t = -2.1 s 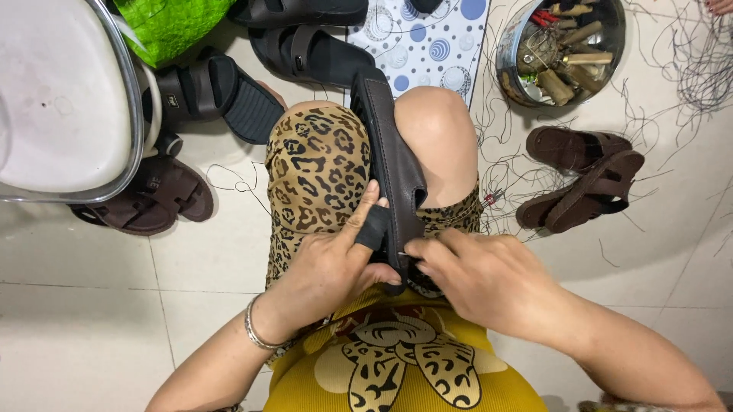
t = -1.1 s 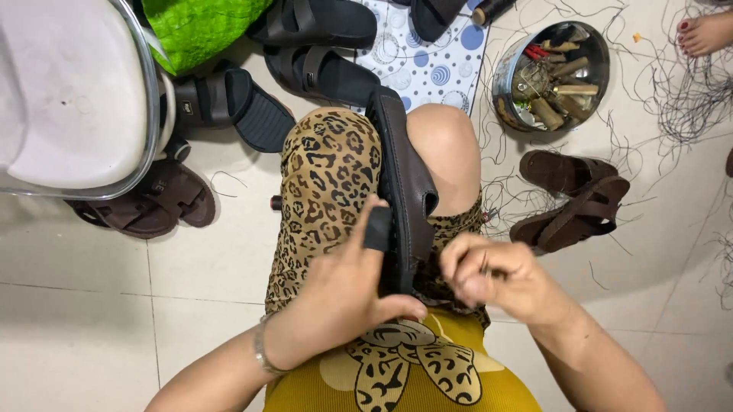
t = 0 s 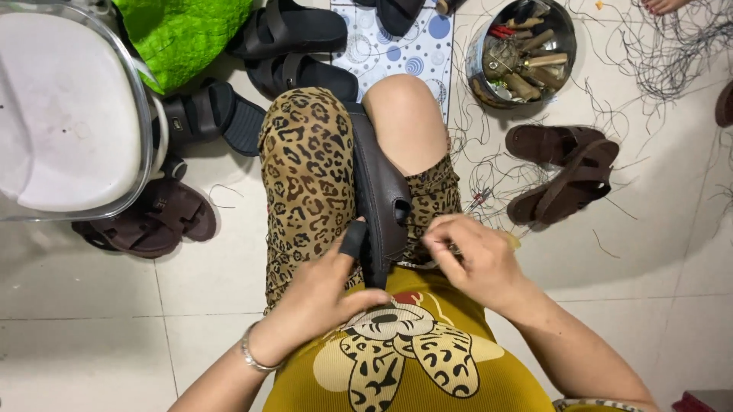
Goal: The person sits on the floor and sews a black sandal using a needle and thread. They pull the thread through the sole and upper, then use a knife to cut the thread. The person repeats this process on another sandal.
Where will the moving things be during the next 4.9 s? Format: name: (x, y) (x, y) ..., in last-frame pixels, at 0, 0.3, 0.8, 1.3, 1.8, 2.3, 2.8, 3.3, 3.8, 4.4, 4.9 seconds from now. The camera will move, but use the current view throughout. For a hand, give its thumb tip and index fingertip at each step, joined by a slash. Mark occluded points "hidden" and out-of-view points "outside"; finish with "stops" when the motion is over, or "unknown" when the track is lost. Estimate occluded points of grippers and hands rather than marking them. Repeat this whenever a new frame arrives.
sewing awl: (454, 247) (447, 243) (466, 233) (462, 255) (447, 272) (433, 288) (499, 188) (419, 253) (427, 251) (402, 257) (433, 262)
black sewing thread: (421, 240) (411, 251) (422, 250) (420, 255) (504, 214) (407, 272) (434, 202) (371, 254) (368, 256) (364, 257) (403, 257)
left hand: (384, 292)/(359, 224) (352, 269)/(336, 259) (344, 260)/(329, 263) (345, 261)/(328, 267) (326, 283)/(294, 299) (289, 153)/(280, 149) (187, 146)/(179, 162) (373, 278)/(356, 219) (380, 272)/(363, 218) (350, 271)/(358, 263) (331, 233)/(323, 196)
right hand: (436, 234)/(437, 235) (425, 244)/(422, 243) (448, 239)/(442, 240) (439, 247)/(433, 239) (627, 162)/(629, 163) (428, 294)/(423, 293) (475, 201)/(480, 181) (431, 267)/(400, 247) (427, 266)/(400, 241) (402, 260)/(398, 239) (444, 277)/(441, 285)

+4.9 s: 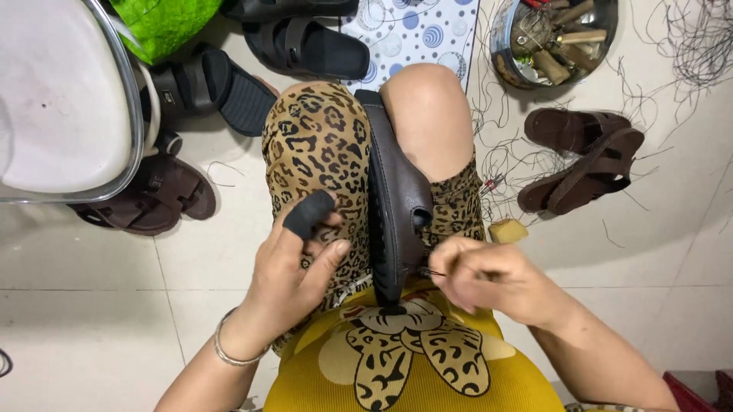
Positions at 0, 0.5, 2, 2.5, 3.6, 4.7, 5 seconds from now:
sewing awl: (451, 276) (491, 247) hidden (425, 225) (444, 253) (480, 271) (464, 277)
black sewing thread: (419, 271) (428, 259) (449, 234) (321, 189) hidden (358, 245) (365, 246)
left hand: (341, 241)/(333, 202) (358, 258)/(355, 246) (298, 242)/(327, 250) (173, 72)/(206, 82) (388, 278)/(366, 221) (319, 228)/(315, 196) (321, 232)/(311, 200)
right hand: (462, 294)/(457, 300) (452, 265)/(451, 259) (507, 212)/(507, 184) (451, 230)/(447, 260) (448, 276)/(410, 243) (455, 297)/(451, 296) (436, 301)/(435, 288)

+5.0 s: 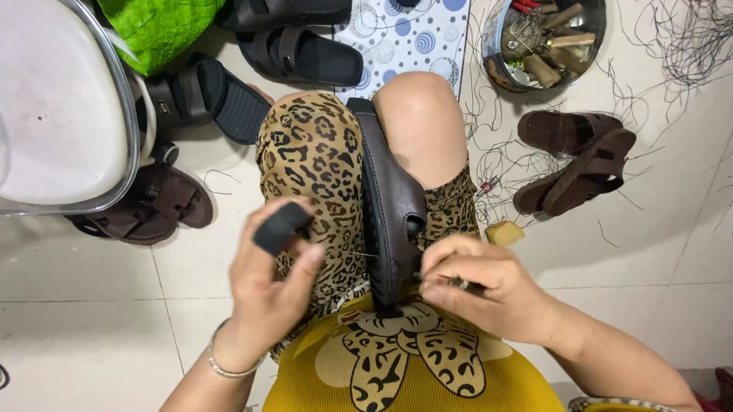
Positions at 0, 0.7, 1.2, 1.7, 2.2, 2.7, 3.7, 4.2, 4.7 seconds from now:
sewing awl: (463, 284) (732, 170) (467, 302) (446, 277) (429, 256) (401, 257) (512, 301) (442, 252) hidden
black sewing thread: (364, 254) (566, 217) (438, 297) (309, 223) hidden hidden (423, 278) (414, 257) (541, 220)
left hand: (321, 241)/(310, 210) (311, 306)/(303, 323) (176, 103)/(217, 101) (204, 180)/(182, 157) (379, 291)/(371, 229) (387, 284)/(364, 244) (315, 239)/(308, 227) (347, 269)/(346, 267) (324, 303)/(316, 314)
right hand: (435, 307)/(434, 295) (703, 161)/(712, 149) (450, 310)/(449, 317) (476, 242)/(455, 202) (454, 275)/(409, 255) (404, 262)/(411, 249) (482, 313)/(489, 317) (451, 258)/(430, 245) unknown

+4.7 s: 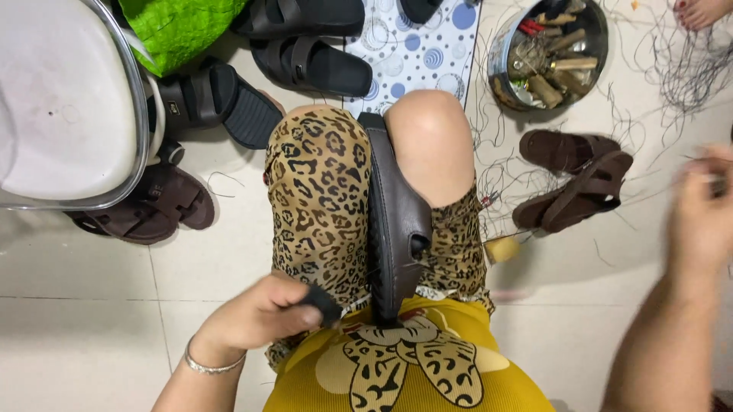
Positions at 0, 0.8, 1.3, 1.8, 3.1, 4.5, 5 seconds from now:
dark brown sandal with black sole: (395, 217) (395, 217) (371, 211) (381, 203) (396, 190) (393, 199) (396, 198)
sewing awl: hidden hidden (400, 235) (422, 244) (442, 276) (480, 260) (421, 296)
black sewing thread: (538, 229) (353, 251) (369, 258) (382, 263) hidden (428, 254) (383, 305)
left hand: (322, 309)/(314, 320) (161, 134)/(181, 155) (380, 298)/(350, 271) (382, 293)/(350, 229) (384, 288)/(373, 209) (404, 289)/(387, 298) (374, 374)/(363, 370)

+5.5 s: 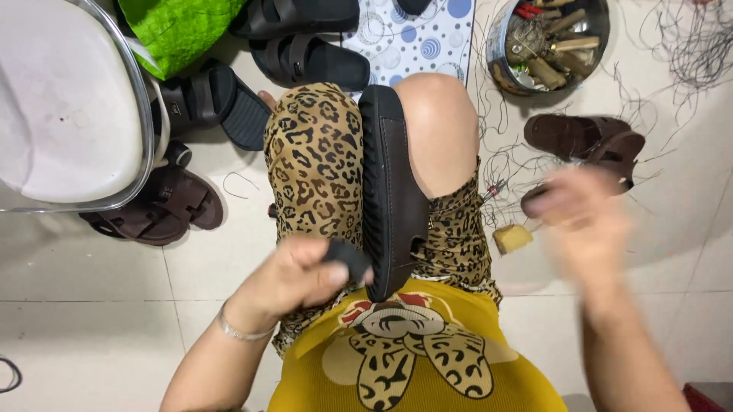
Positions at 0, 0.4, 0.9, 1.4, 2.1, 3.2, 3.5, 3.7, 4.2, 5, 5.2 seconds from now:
sewing awl: (443, 295) (465, 300) (451, 276) (440, 256) (405, 260) (434, 273) (448, 262) (441, 255) (703, 174) hidden hidden
black sewing thread: (452, 235) (435, 298) (273, 192) (320, 222) (376, 257) (386, 282) (408, 249) (402, 264) (540, 217) (439, 215) (428, 223)
left hand: (342, 273)/(357, 279) (234, 89)/(266, 86) (251, 172)/(231, 139) (378, 277)/(373, 200) (364, 264)/(369, 257) (382, 336)/(362, 334) (389, 317)/(373, 312) (398, 314)/(375, 315) (334, 294)/(309, 308) (209, 115)/(216, 130) (308, 200)/(286, 143)
right hand: (553, 204)/(565, 179) (451, 308)/(441, 318) (475, 249)/(464, 223) (448, 273)/(409, 248) (418, 261)/(406, 235) (402, 282)/(383, 275) (418, 253)/(403, 252) (412, 270)/(395, 263) (662, 155)/(676, 140) (481, 216)/(480, 214) (462, 247)/(450, 212)

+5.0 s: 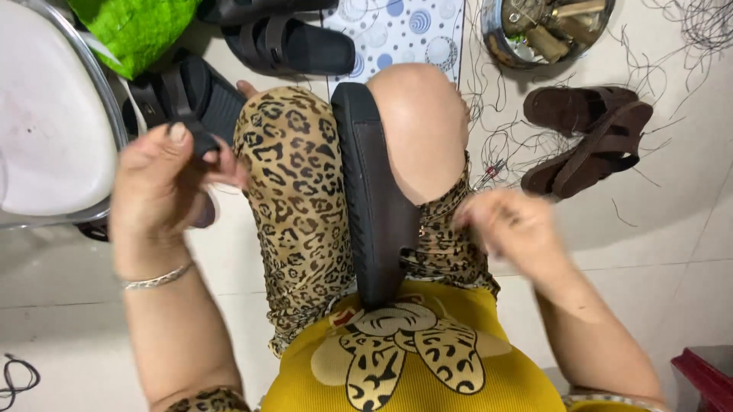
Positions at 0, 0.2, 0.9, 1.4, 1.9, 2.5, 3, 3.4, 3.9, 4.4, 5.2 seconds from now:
dark brown sandal with black sole: (374, 197) (374, 197) (381, 197) (381, 204) (381, 204) (381, 204) (381, 204) (381, 204) (381, 204) (383, 205) (385, 208)
sewing awl: hidden hidden (435, 262) (414, 264) (485, 268) (435, 282) (446, 292) (455, 300) (443, 276) (431, 254) (414, 259)
black sewing thread: (429, 227) (418, 235) (384, 260) (359, 279) (402, 265) (373, 277) (470, 229) (426, 305) (391, 280) (366, 262) (359, 275)
left hand: (179, 139)/(189, 153) (290, 222)/(262, 164) (377, 287)/(358, 204) (337, 308)/(348, 295) (318, 260)/(306, 259) (371, 351)/(360, 345) (321, 319)/(307, 330) (277, 161)/(303, 153) (237, 192)/(207, 155) (370, 288)/(360, 201) (339, 303)/(346, 294)
right hand: (475, 224)/(474, 221) (456, 256)/(442, 222) (445, 278)/(401, 250) (407, 273)/(401, 240) (473, 297)/(447, 255) (403, 288)/(383, 279) (590, 171)/(599, 147) (435, 319)/(428, 315) (485, 233)/(469, 192) (441, 269)/(404, 252) (412, 265)/(405, 237)

